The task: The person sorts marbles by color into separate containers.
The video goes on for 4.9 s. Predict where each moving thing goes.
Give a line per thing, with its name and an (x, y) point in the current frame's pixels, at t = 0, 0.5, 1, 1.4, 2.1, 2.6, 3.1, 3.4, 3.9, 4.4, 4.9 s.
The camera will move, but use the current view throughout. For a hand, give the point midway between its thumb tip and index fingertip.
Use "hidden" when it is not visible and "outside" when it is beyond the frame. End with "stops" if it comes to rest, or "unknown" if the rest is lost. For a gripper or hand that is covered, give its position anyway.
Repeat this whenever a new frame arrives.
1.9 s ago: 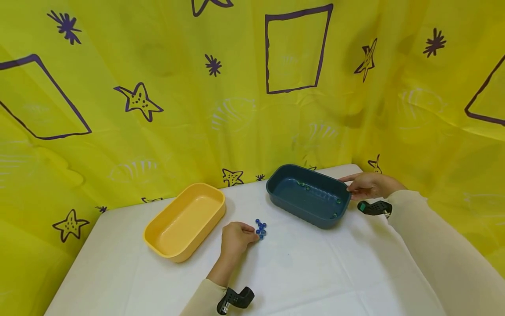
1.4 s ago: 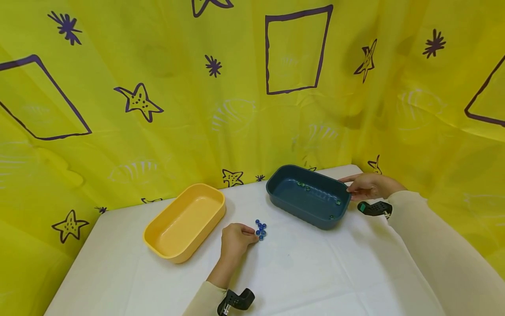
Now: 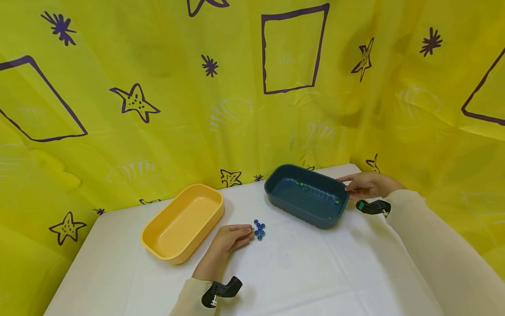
green glass marble: (252, 230) (258, 224) (265, 217) (272, 211) (278, 207) (282, 204) (283, 202) (286, 199) (287, 195) (322, 208) (322, 208)
left hand: (255, 230) (261, 224) (267, 215) (275, 210) (281, 206) (285, 203) (285, 201) (288, 198) (290, 194) (288, 195) (278, 195)

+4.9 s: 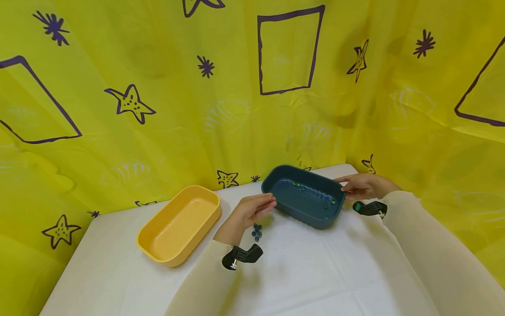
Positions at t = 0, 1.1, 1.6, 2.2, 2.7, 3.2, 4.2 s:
left hand: (275, 196) (213, 202) (179, 202) (157, 207) (139, 217) (136, 226) (146, 232)

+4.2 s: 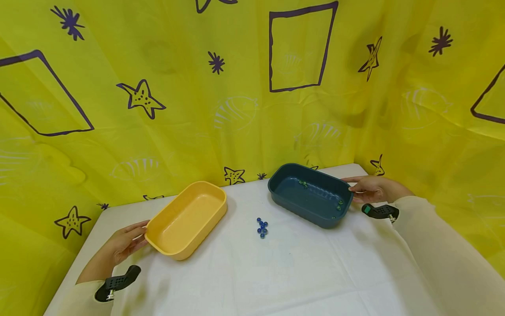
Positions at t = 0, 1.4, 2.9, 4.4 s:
right hand: (349, 186) (328, 183) (277, 213) (268, 224)

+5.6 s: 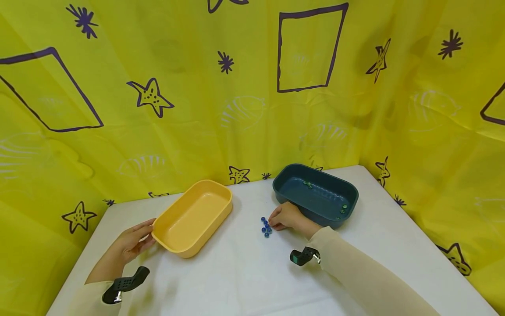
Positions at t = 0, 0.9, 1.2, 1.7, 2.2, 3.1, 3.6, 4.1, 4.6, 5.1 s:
blue glass marble: (269, 222) (266, 217) (261, 215) (253, 211) (243, 211) (224, 210) (217, 211) (205, 228) stops
right hand: (273, 224) (269, 219) (266, 214) (257, 210) (246, 210) (227, 209) (220, 208) (221, 207) (236, 203) (259, 209)

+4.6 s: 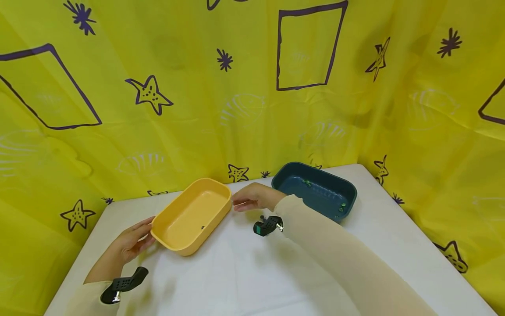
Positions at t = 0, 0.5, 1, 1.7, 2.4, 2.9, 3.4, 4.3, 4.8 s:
blue glass marble: (262, 218) (262, 218) (262, 218) (262, 218) (262, 219) (262, 218) (261, 217) (251, 207) (241, 205)
right hand: (235, 202) (258, 207) (262, 211) (263, 215) (264, 217) (264, 217) (264, 216) (254, 206) (244, 204)

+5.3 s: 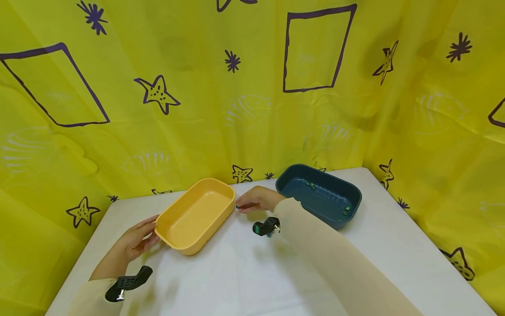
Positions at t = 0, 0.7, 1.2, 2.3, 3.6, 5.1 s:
blue glass marble: (238, 207) (228, 203) (225, 203) hidden (207, 227) hidden
right hand: (240, 206) (229, 203) (226, 202) (247, 204) (270, 216) (270, 221)

